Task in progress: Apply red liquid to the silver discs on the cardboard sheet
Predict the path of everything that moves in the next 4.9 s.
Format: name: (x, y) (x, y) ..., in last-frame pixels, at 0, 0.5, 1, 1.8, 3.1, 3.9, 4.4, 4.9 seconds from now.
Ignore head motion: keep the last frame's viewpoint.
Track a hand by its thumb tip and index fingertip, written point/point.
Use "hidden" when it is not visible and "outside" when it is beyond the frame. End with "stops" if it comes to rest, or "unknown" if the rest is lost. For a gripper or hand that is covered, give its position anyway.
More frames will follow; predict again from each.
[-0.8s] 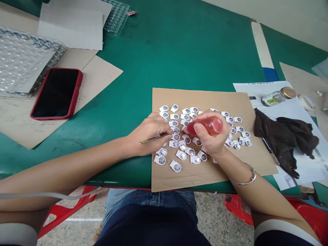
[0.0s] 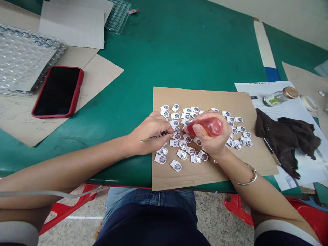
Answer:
red liquid squeeze bottle: (206, 127) (205, 128) (205, 128) (204, 129) (221, 118) (261, 107) (250, 109) (233, 111)
metal tweezers with yellow end: (156, 137) (156, 136) (156, 135) (155, 128) (153, 124) (173, 140) (173, 142) (173, 152)
left hand: (173, 135)/(172, 138) (172, 134)/(171, 138) (171, 133)/(171, 138) (171, 132)/(172, 134) (172, 132)/(171, 131) (187, 137)/(187, 139) (186, 137)/(187, 138) (186, 140)/(180, 145)
right hand: (191, 127)/(199, 121) (191, 128)/(199, 122) (191, 128)/(198, 123) (191, 128)/(197, 123) (226, 111)/(216, 110) (277, 92)/(254, 101) (257, 97)/(244, 102) (234, 102)/(228, 102)

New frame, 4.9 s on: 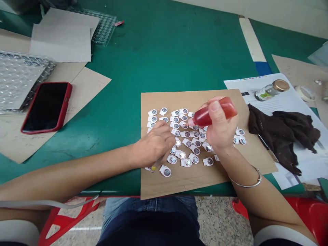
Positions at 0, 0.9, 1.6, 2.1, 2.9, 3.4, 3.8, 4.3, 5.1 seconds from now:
red liquid squeeze bottle: (213, 113) (196, 120) (197, 119) (198, 120) (198, 119) (199, 118) (200, 119) (198, 122) (200, 121)
metal tweezers with yellow end: (160, 158) (161, 171) (161, 171) (160, 171) (160, 171) (160, 169) (160, 166) (159, 163) (158, 150)
right hand: (211, 104)/(209, 103) (183, 119)/(190, 116) (185, 116)/(192, 114) (185, 117)/(192, 114) (186, 116)/(193, 114) (186, 116)/(195, 113) (185, 117)/(195, 114) (182, 123)/(192, 117) (186, 120)/(194, 117)

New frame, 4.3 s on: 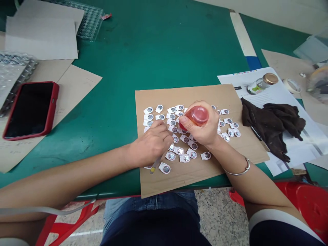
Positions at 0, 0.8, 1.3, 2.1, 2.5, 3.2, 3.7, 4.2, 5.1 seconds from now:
red liquid squeeze bottle: (195, 118) (196, 117) (196, 118) (195, 120) (199, 119) (196, 121) (194, 122) (193, 122) (226, 98)
metal tweezers with yellow end: (158, 161) (156, 148) (154, 143) (153, 135) (153, 134) (152, 133) (152, 130) (152, 128) (137, 114)
left hand: (171, 142)/(165, 148) (170, 139)/(170, 143) (170, 137)/(170, 141) (169, 134)/(169, 137) (169, 133)/(169, 136) (168, 134)/(170, 136) (169, 133)/(169, 133) (169, 132)/(168, 133) (164, 119)/(162, 117)
right hand: (179, 119)/(188, 113) (182, 116)/(191, 113) (180, 119)/(190, 115) (180, 120)/(188, 116) (185, 118)/(192, 114) (182, 122)/(189, 115) (180, 123)/(188, 116) (179, 123)/(187, 116) (239, 86)/(224, 91)

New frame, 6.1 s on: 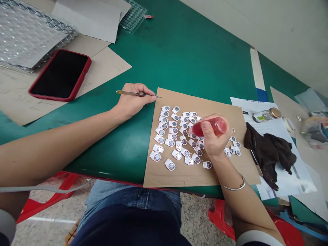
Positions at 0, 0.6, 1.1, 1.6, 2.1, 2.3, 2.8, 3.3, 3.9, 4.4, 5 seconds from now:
red liquid squeeze bottle: (210, 127) (221, 122) (256, 113) (249, 114) (247, 110) (244, 104) (218, 106) (217, 107) (200, 111) (194, 115) (193, 116)
metal tweezers with yellow end: (137, 94) (137, 95) (136, 91) (136, 92) (155, 106) (159, 126) (154, 145) (155, 143) (159, 152) (159, 156) (159, 156)
left hand: (157, 99)/(154, 98) (158, 99)/(155, 98) (156, 96)/(153, 94) (156, 96)/(153, 94) (171, 108)/(170, 108) (174, 124)/(176, 123) (168, 135)/(164, 138) (168, 132)/(164, 135) (171, 135)/(166, 138) stops
right hand: (201, 123)/(204, 121) (227, 115)/(220, 114) (284, 105)/(252, 106) (277, 105)/(246, 108) (260, 102)/(237, 105) (255, 95)/(237, 98) (223, 96)/(217, 100) (221, 100)/(215, 100) (197, 106)/(196, 106) (182, 114)/(189, 110) (182, 114)/(189, 110)

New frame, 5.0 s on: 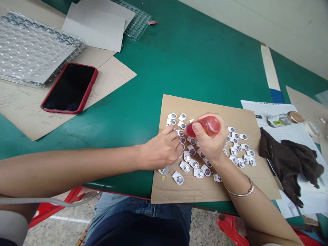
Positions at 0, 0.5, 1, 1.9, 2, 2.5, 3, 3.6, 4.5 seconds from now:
red liquid squeeze bottle: (204, 127) (204, 127) (205, 125) (208, 124) (207, 124) (220, 125) (209, 128) stops
metal tweezers with yellow end: (167, 169) (167, 169) (167, 169) (167, 166) (167, 165) (163, 141) (160, 127) (161, 125) (159, 124)
left hand: (181, 146)/(176, 148) (181, 147)/(175, 149) (182, 147)/(176, 149) (182, 147)/(175, 148) (182, 147)/(175, 148) (178, 139)/(177, 142) (177, 134)/(177, 135) stops
right hand: (191, 125)/(199, 120) (192, 125)/(199, 120) (193, 123)/(201, 118) (193, 123)/(203, 119) (193, 123)/(203, 119) (208, 120)/(213, 119) (196, 125)/(204, 121) stops

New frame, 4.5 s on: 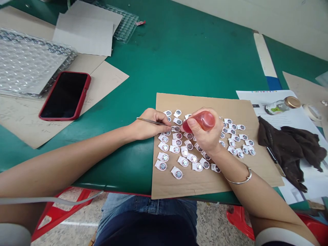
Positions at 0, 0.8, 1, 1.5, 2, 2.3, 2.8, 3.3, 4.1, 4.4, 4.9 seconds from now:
red liquid squeeze bottle: (200, 122) (201, 121) (201, 121) (203, 118) (203, 118) (203, 118) (202, 118) (239, 105) (247, 109) (242, 111) (227, 115)
metal tweezers with yellow end: (154, 122) (153, 122) (153, 122) (153, 122) (153, 122) (153, 122) (153, 122) (153, 125) (174, 136) (174, 138) (174, 149)
left hand: (173, 130)/(171, 129) (173, 130)/(171, 129) (173, 130)/(171, 129) (172, 130)/(171, 129) (172, 130)/(171, 129) (171, 130)/(171, 129) (172, 130)/(170, 129) (172, 131)/(172, 130) (186, 135)/(187, 136) (186, 135)/(186, 136) (185, 137)/(184, 142)
right hand: (186, 120)/(194, 116) (189, 118)/(196, 115) (189, 118)/(196, 115) (191, 117)/(197, 114) (191, 117)/(198, 114) (191, 116)/(199, 113) (191, 116)/(198, 113) (244, 94)/(237, 98) (254, 99)/(244, 98) (247, 100)/(241, 103) (224, 108)/(222, 109)

